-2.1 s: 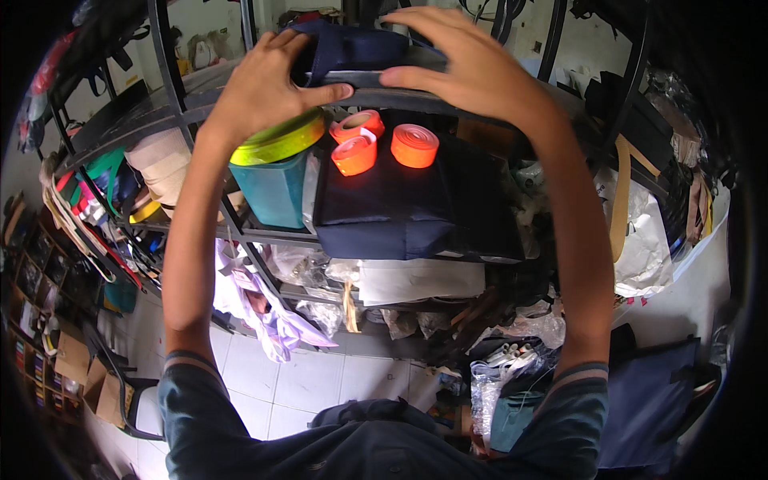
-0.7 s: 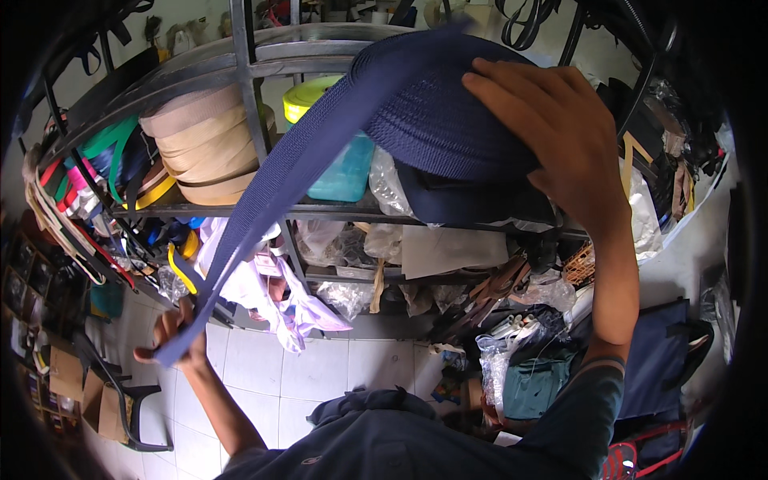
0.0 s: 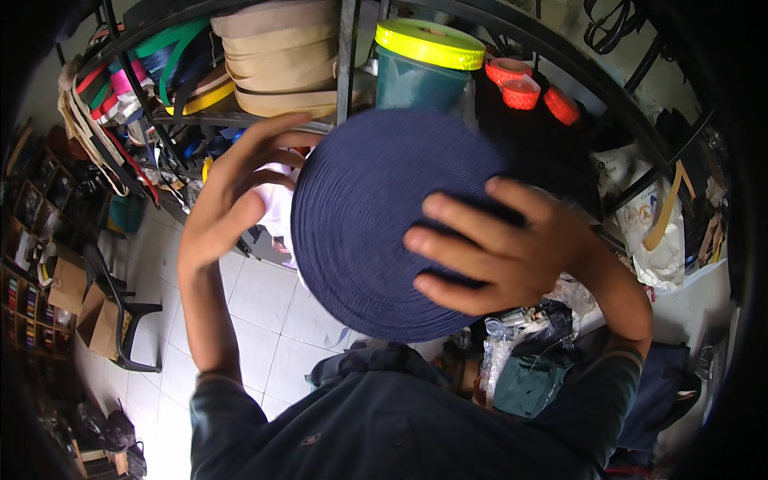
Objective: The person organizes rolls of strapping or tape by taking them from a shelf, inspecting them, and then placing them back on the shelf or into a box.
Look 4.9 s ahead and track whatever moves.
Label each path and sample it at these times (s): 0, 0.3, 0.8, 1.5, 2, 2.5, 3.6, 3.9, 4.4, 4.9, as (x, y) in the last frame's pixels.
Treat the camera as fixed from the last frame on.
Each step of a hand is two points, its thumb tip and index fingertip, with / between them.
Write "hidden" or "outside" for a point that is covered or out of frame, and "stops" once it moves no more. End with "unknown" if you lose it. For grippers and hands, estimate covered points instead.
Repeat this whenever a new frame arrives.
navy blue webbing roll: (402, 224) (388, 255) (425, 270) (435, 216) (427, 256) (436, 234) (449, 248) (467, 231) (500, 269) (624, 262)
left hand: (265, 199)/(304, 120) (388, 229)/(383, 207) (421, 279)/(432, 248) (406, 234)/(364, 202) (424, 266)/(423, 219) (410, 246)/(400, 208) (450, 250)/(451, 209) (439, 246)/(411, 213) (489, 264)/(491, 226) (621, 236)/(607, 204)
right hand: (460, 278)/(436, 271) (431, 279)/(406, 281) (437, 308)/(463, 236) (475, 257)/(472, 231) (426, 283)/(444, 241) (471, 279)/(495, 226) (451, 265)/(472, 231) (471, 279)/(498, 265) (507, 284)/(528, 254) (599, 306)/(605, 290)

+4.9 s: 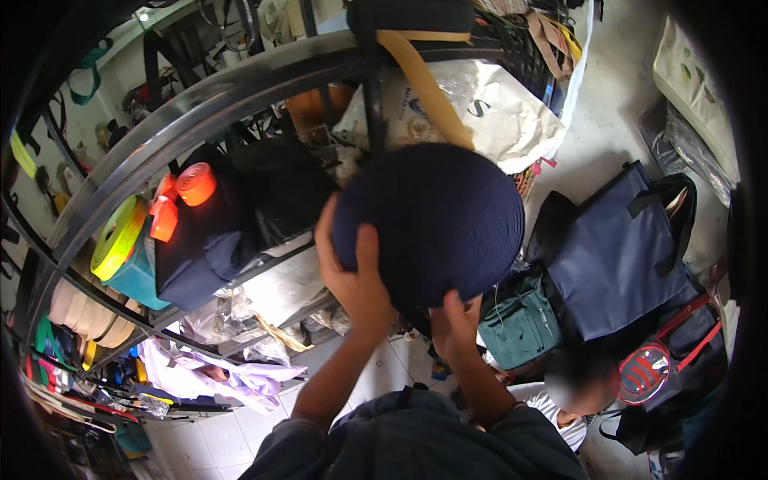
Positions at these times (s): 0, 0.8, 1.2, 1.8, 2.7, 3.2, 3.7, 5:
navy blue webbing roll: (428, 226) (469, 205) (475, 175) (485, 113) outside outside hidden hidden
left hand: (367, 225)/(336, 201) (421, 201)/(389, 182) (414, 184)/(382, 163) (436, 117)/(387, 100) (330, 291)/(332, 236) (303, 343)/(322, 313) (232, 427)/(238, 419) unknown
right hand: (441, 294)/(453, 257) (537, 216)/(524, 208) (568, 194)/(558, 187) (558, 135)/(564, 108) outside outside (443, 85)/(440, 44) outside

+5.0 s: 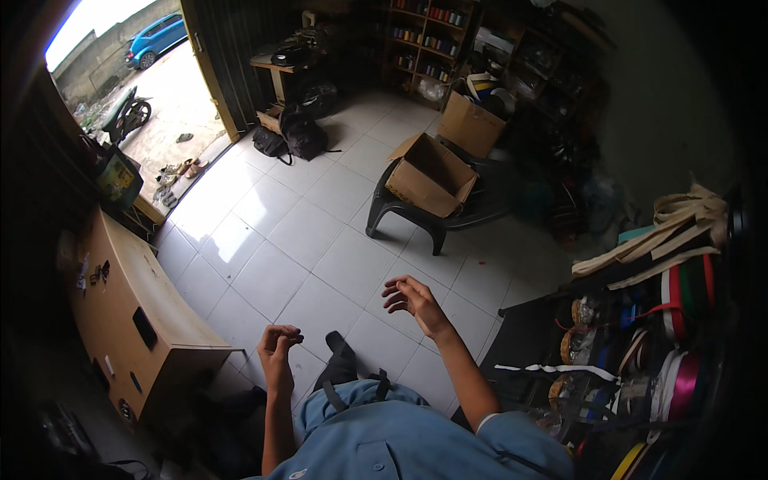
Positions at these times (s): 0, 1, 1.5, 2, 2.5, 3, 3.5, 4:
cream webbing roll: (479, 83) (479, 83) (479, 83) (479, 83) (479, 83) (478, 86) (474, 85) (485, 53)
left hand: (287, 333)/(291, 335) (284, 108)/(282, 108) (310, 76)/(309, 76) (365, 49)/(366, 49) (425, 54)/(427, 59) (480, 80)/(487, 80) (474, 79)/(479, 83) (483, 42)/(496, 45)
right hand: (400, 283)/(388, 287) (365, 119)/(361, 124) (375, 91)/(374, 96) (416, 93)/(413, 98) (445, 85)/(444, 89) (462, 94)/(461, 98) (464, 88)/(462, 92) (477, 49)/(490, 55)

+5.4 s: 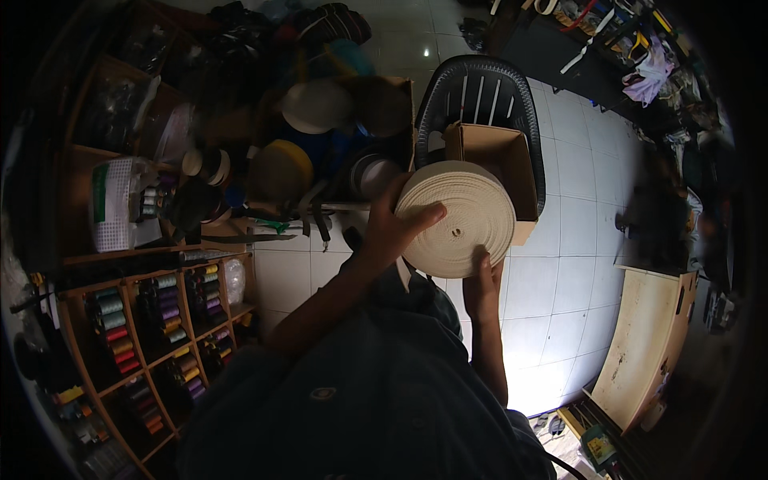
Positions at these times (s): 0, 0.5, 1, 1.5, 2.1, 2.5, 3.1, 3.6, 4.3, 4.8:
cream webbing roll: (456, 220) (418, 195) (336, 199) (355, 191) (383, 185) (301, 169) (382, 188) (366, 191) stops
grey webbing roll: (318, 106) (318, 106) (318, 106) (318, 106) (318, 106) (318, 106) (332, 114) (333, 112) (336, 113) (320, 112)
left hand: (443, 210)/(428, 181) (391, 189)/(383, 161) (336, 187)/(330, 156) (286, 185)/(287, 148) (292, 167)/(291, 133) (291, 152)/(293, 149) (337, 94)/(317, 85) (330, 147)/(352, 120) (334, 132)/(354, 123) (295, 120)/(312, 94)
right hand: (487, 254)/(489, 227) (436, 193)/(453, 171) (334, 190)/(330, 149) (355, 168)/(362, 155) (396, 166)/(402, 157) (313, 161)/(328, 138) (396, 183)/(405, 176) (379, 186)/(391, 176) (379, 186)/(394, 175) (376, 198)/(394, 171)

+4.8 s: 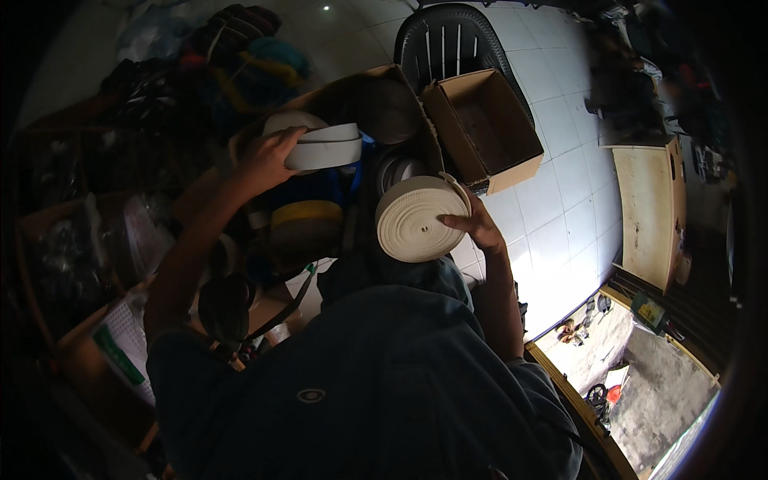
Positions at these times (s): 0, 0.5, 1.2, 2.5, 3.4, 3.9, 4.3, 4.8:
cream webbing roll: (422, 218) (421, 275) (518, 306) (638, 211) (656, 98) (652, 50) (644, 21) hidden
grey webbing roll: (323, 146) (365, 211) (493, 233) (637, 173) (637, 73) (624, 30) (618, 7) outside
left hand: (296, 166)/(305, 129) (373, 202)/(367, 173) (547, 229)/(528, 215) (650, 149)/(645, 153) (647, 70)/(636, 64) (631, 23)/(621, 19) (625, 2)/outside unknown
right hand: (442, 221)/(439, 182) (453, 276)/(419, 238) (531, 314)/(527, 272) (650, 217)/(643, 200) (662, 100)/(653, 87) (656, 53)/(652, 45) (649, 24)/(646, 20) unknown

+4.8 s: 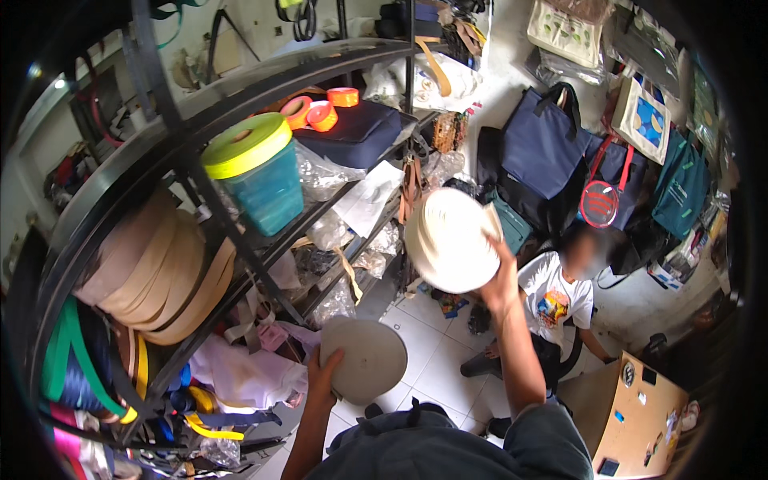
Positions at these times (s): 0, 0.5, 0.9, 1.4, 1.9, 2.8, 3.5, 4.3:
cream webbing roll: (452, 240) (474, 49) outside outside outside hidden hidden hidden
grey webbing roll: (364, 359) (402, 269) (418, 233) (415, 224) (418, 224) (425, 216) (425, 247) (423, 253)
left hand: (341, 352)/(335, 342) (383, 254)/(375, 251) (403, 221)/(388, 224) (399, 213)/(387, 222) (403, 214)/(388, 221) (410, 208)/(394, 212) (407, 258)/(389, 239) (424, 255)/(411, 237)
right hand: (491, 238)/(482, 222) (505, 45)/(497, 43) outside outside outside (479, 48)/(475, 46) (441, 247)/(444, 231) (435, 261)/(442, 237)

